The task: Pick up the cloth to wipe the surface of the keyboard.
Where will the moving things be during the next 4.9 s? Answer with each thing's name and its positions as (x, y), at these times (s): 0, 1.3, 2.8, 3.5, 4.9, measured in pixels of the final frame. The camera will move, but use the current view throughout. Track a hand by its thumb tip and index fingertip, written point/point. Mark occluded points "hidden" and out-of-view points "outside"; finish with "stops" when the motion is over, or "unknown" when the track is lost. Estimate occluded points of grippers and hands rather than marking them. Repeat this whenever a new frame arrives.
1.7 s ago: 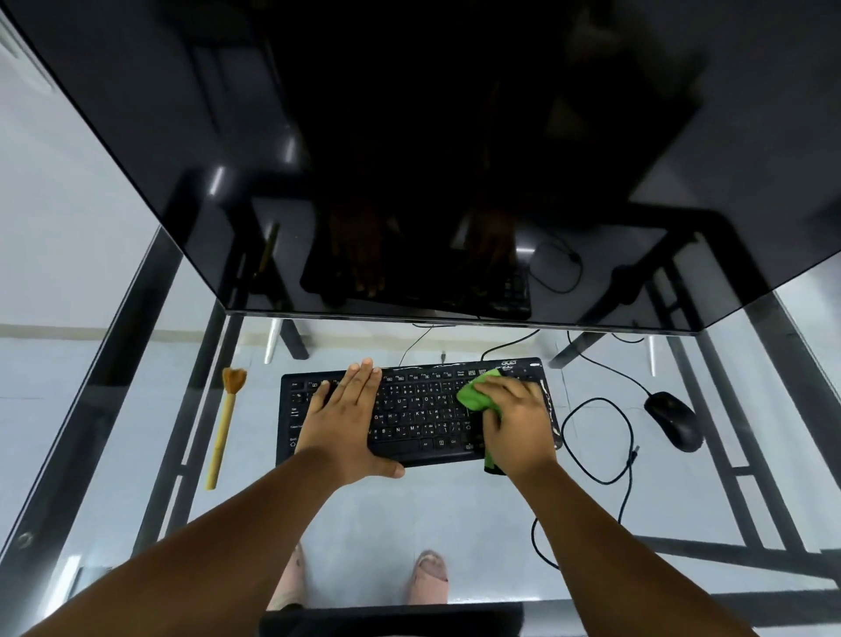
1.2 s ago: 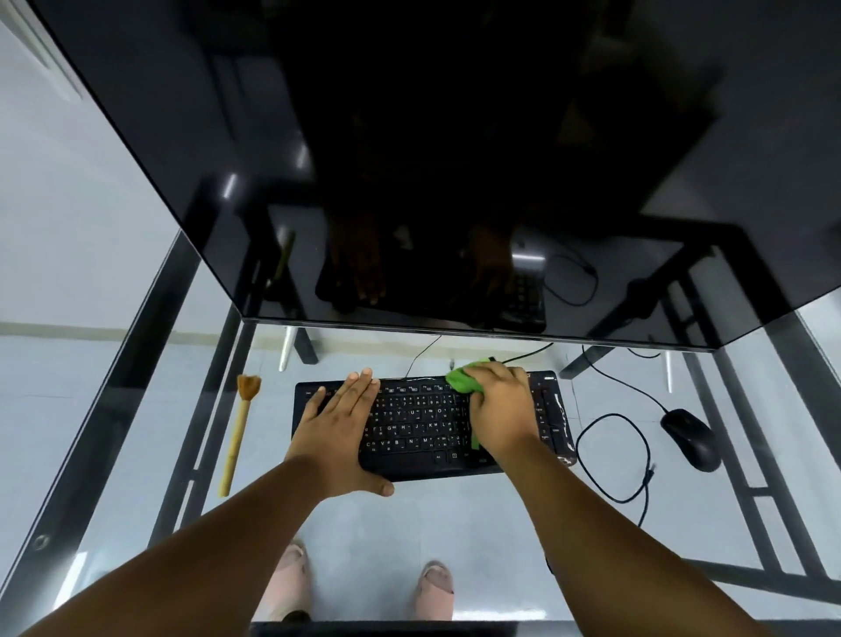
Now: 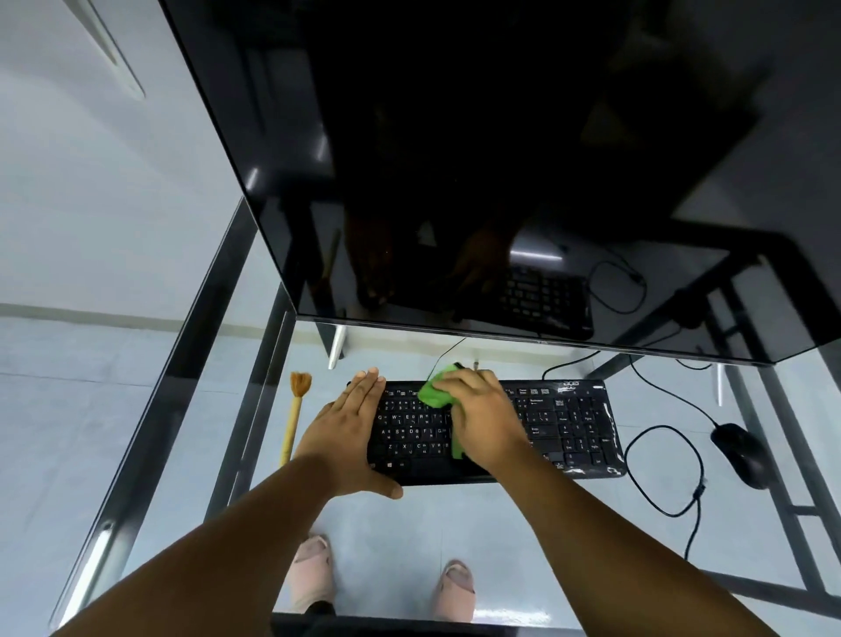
green cloth with black trim: (439, 394) (502, 389) (574, 396) (582, 398) (556, 418)
left hand: (407, 485)/(379, 369) (410, 482)/(365, 372) (493, 477)/(470, 366) (495, 480)/(468, 368) (493, 480)/(460, 369)
right hand: (463, 404)/(438, 380) (525, 412)/(504, 378) (602, 424)/(576, 391) (610, 424)/(580, 391) (588, 443)/(553, 413)

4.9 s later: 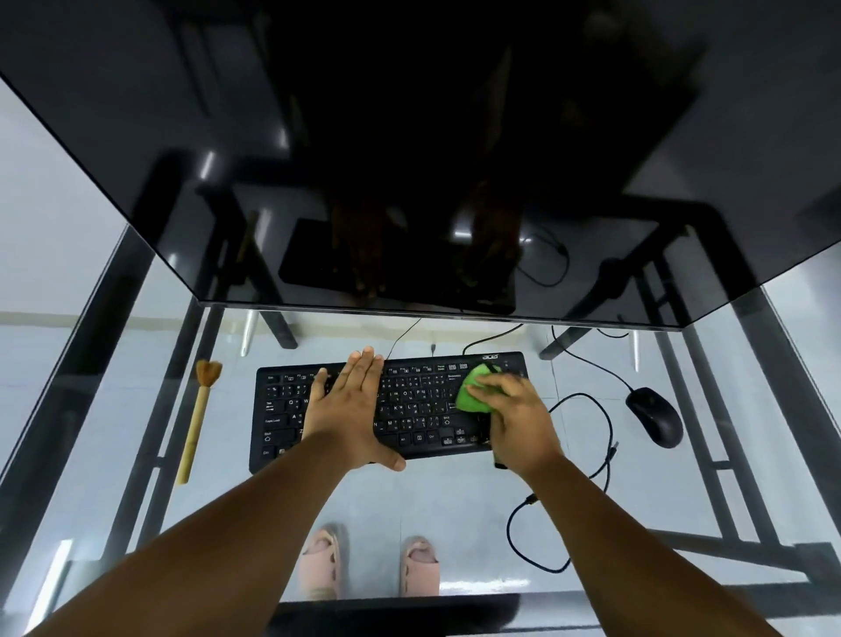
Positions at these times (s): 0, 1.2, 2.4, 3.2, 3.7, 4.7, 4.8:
green cloth with black trim: (474, 393) (463, 448) (532, 433) (519, 393) (510, 368) (479, 360) (485, 365)
left hand: (407, 458)/(375, 348) (408, 452)/(370, 370) (408, 460)/(379, 360) (408, 461)/(378, 358) (409, 461)/(373, 357) stops
right hand: (505, 415)/(471, 388) (486, 474)/(458, 442) (554, 461)/(534, 428) (551, 416)/(521, 382) (525, 380)/(513, 354) (484, 369)/(480, 335) (489, 383)/(485, 351)

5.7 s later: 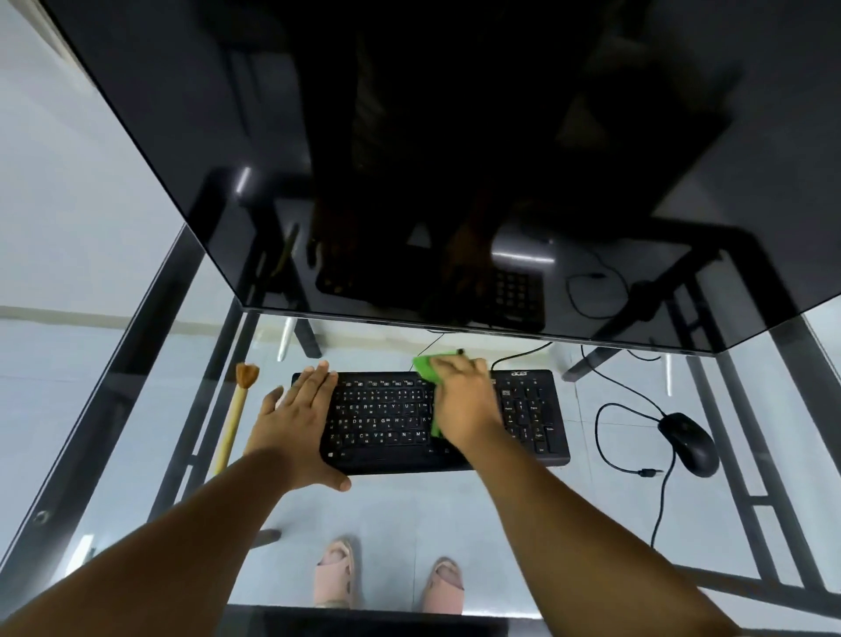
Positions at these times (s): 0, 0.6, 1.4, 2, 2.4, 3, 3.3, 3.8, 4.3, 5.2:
green cloth with black trim: (428, 372) (345, 374) (386, 379) (417, 408) (479, 428) (469, 405) (489, 429) (500, 437) (473, 416) (196, 411)
left hand: (356, 475)/(332, 364) (327, 476)/(303, 364) (301, 476)/(284, 366) (300, 480)/(283, 369) (346, 457)/(298, 369) (361, 483)/(327, 372) (359, 484)/(329, 371) (375, 427)/(335, 374) (450, 435)/(447, 396) (197, 408)/(197, 377)
right hand: (447, 383)/(433, 351) (359, 400)/(343, 358) (403, 393)/(383, 368) (442, 434)/(416, 405) (501, 460)/(480, 426) (478, 427)/(470, 393) (486, 412)/(518, 372) (492, 404)/(513, 392) (486, 410)/(495, 385) (341, 393)/(348, 364)

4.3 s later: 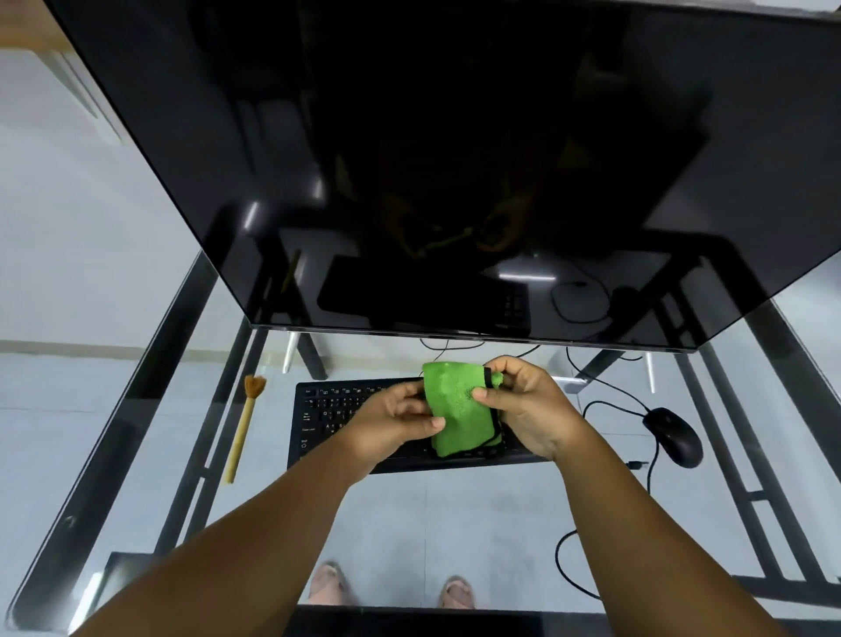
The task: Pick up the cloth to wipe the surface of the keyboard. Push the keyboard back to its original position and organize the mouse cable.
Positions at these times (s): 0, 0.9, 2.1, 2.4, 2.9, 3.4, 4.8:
green cloth with black trim: (460, 410) (225, 416) (184, 421) stops
black keyboard: (420, 423) (427, 421) (419, 422) (416, 422) (419, 406) (416, 372) (413, 368)
left hand: (440, 429)/(437, 394) (211, 412)/(211, 385) (310, 416)/(289, 387) (357, 465)/(316, 389) (356, 446)/(330, 376) (353, 400)/(335, 343) (355, 388)/(333, 347)
right hand: (468, 400)/(478, 380) (341, 396)/(346, 370) (437, 398)/(460, 371) (467, 459)/(517, 381) (478, 457)/(522, 373) (467, 414)/(512, 344) (477, 410)/(520, 364)

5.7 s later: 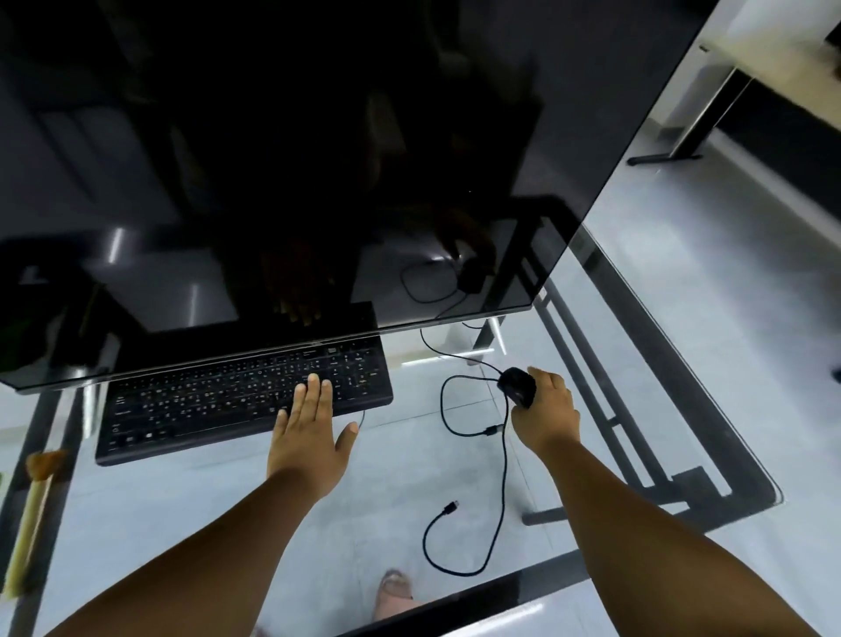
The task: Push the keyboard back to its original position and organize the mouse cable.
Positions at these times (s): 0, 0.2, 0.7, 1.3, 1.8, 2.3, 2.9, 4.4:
black computer mouse: (519, 389) (522, 388) (481, 347) (470, 334) (469, 342) stops
loose black USB cable: (505, 465) (505, 465) (505, 465) (505, 465) (497, 450) (424, 440) (176, 349) (149, 368)
left hand: (350, 417)/(318, 377) (357, 415)/(325, 375) (340, 406)/(305, 369) (326, 407)/(289, 370) (325, 417)/(289, 379) (345, 395)/(340, 366) (199, 374)/(185, 416) (114, 340)/(180, 340)
right hand: (524, 410)/(528, 371) (524, 404)/(525, 386) (471, 359)/(491, 344) (458, 346)/(477, 337) (476, 386)/(501, 396) (395, 351)/(391, 368) (292, 285)/(286, 305) (270, 327)/(289, 345)

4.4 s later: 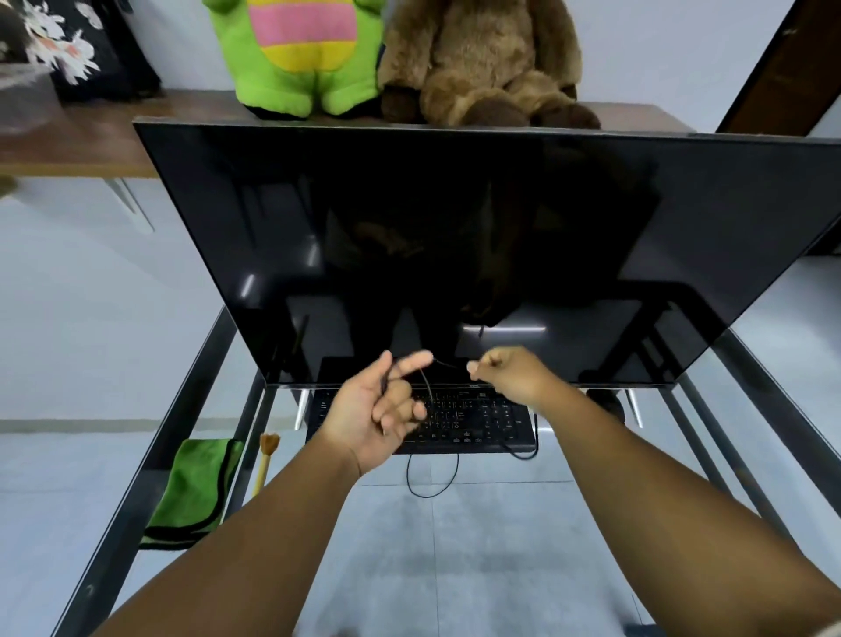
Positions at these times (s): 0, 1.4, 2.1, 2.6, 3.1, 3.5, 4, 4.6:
loose black USB cable: (431, 377) (434, 390) (447, 359) (454, 357) (442, 360) (448, 360) (433, 364) (445, 365)
left hand: (393, 355)/(433, 362) (410, 348)/(413, 384) (410, 325)/(417, 361) (426, 342)/(440, 366) (405, 343)/(426, 355) (416, 342)/(440, 347) (394, 333)/(428, 346) (437, 355)/(432, 349)
right hand: (468, 364)/(476, 381) (470, 385)/(471, 389) (482, 338)/(471, 345) (483, 348)/(469, 342) (473, 366)/(468, 358) (474, 372)/(469, 360) (459, 366)/(459, 365) (462, 369)/(464, 370)

